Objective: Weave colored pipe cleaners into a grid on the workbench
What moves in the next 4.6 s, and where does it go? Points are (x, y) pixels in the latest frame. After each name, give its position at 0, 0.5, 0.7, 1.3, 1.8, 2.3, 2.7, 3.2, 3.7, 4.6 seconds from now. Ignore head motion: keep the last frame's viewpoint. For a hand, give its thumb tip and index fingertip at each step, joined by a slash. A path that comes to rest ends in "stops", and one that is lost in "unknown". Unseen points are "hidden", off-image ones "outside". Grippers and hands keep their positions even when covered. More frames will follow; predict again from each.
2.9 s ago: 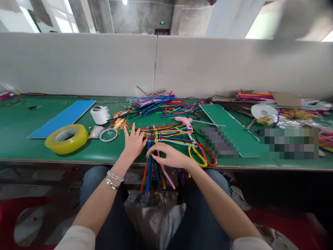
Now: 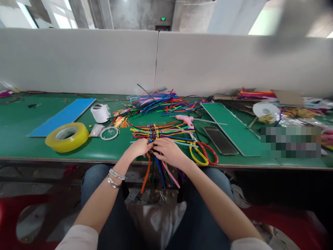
left hand: (153, 146)/(150, 153) (151, 147)/(150, 156) (151, 147)/(150, 158) (150, 151)/(147, 161) (155, 151)/(149, 163) (151, 152)/(149, 159) (156, 149)/(149, 158) (157, 147)/(150, 159) (157, 149)/(148, 158) (158, 151)/(148, 159)
right hand: (154, 152)/(152, 151) (154, 156)/(151, 157) (154, 158)/(154, 161) (157, 151)/(152, 150) (158, 155)/(153, 144) (160, 160)/(153, 143) (160, 152)/(155, 149) (161, 152)/(156, 146) (159, 152)/(156, 149) (160, 153)/(157, 152)

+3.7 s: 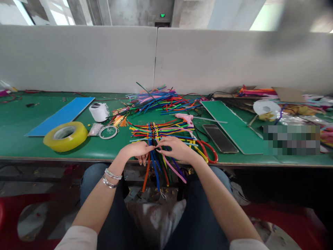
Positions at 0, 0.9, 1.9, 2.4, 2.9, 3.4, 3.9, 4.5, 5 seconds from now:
left hand: (156, 148)/(148, 156) (157, 150)/(148, 157) (158, 171)/(146, 176) (151, 143)/(139, 149) (160, 142)/(160, 134) (156, 149)/(150, 135) (146, 140)/(147, 137) (142, 140)/(144, 138) (141, 137)/(142, 141)
right hand: (159, 151)/(156, 148) (159, 152)/(156, 150) (160, 171)/(155, 167) (169, 134)/(164, 130) (156, 153)/(153, 147) (167, 151)/(159, 142) (163, 145)/(161, 141) (150, 148)/(144, 144) (150, 158)/(142, 152)

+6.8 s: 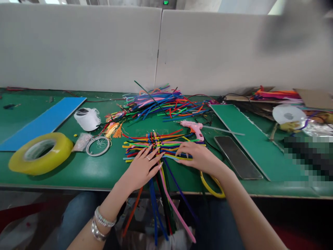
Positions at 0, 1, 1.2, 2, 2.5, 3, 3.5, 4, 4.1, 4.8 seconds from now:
right hand: (178, 159)/(176, 156) (177, 152)/(174, 150) (178, 153)/(175, 152) (177, 150)/(173, 145) (176, 148)/(172, 144) (176, 147)/(173, 144) (175, 146)/(172, 141) (174, 146)/(169, 141) (174, 146)/(170, 143) (171, 144)/(169, 138)

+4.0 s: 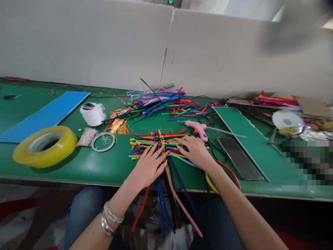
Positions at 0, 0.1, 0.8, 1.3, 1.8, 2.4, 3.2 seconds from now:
right hand: (180, 145)/(175, 140) (179, 145)/(175, 142) (176, 143)/(174, 137) (176, 143)/(173, 138) (175, 143)/(173, 136) (175, 142)/(172, 133) (170, 116)/(168, 113)

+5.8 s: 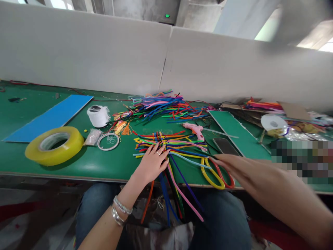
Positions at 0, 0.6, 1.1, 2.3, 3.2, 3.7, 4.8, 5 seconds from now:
dark green pipe cleaner: (209, 158) (213, 158) (213, 164) (211, 161) (210, 160) (210, 162) (214, 165) (214, 165)
left hand: (168, 160)/(170, 150) (165, 157)/(165, 146) (173, 161)/(171, 158) (173, 159)/(169, 156) (168, 160)/(164, 159) (170, 161)/(165, 159) (172, 159)/(171, 163) (171, 161)/(169, 158)
right hand: (241, 191)/(228, 178) (177, 147)/(174, 149) (177, 148)/(176, 151) (176, 156)/(178, 161) (174, 156)/(176, 161) (175, 156)/(175, 160) stops

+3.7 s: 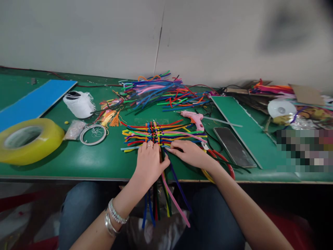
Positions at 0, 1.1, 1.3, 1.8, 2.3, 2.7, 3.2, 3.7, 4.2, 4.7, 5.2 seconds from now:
left hand: (164, 154)/(159, 152) (166, 153)/(165, 157) (165, 154)/(163, 152) (162, 151)/(161, 149) (162, 149)/(160, 147) (162, 150)/(160, 147) (161, 152)/(160, 147) (160, 151)/(160, 148) (163, 156)/(159, 153) (163, 155)/(158, 155) (159, 146)/(158, 149)
right hand: (169, 148)/(170, 153) (171, 147)/(172, 153) (170, 147)/(172, 153) (169, 147)/(170, 153) (168, 147)/(170, 152) (166, 148)/(167, 151) (167, 152)/(163, 145) (166, 152)/(164, 146) (166, 149)/(164, 147) (167, 146)/(167, 148) (163, 149)/(161, 145)

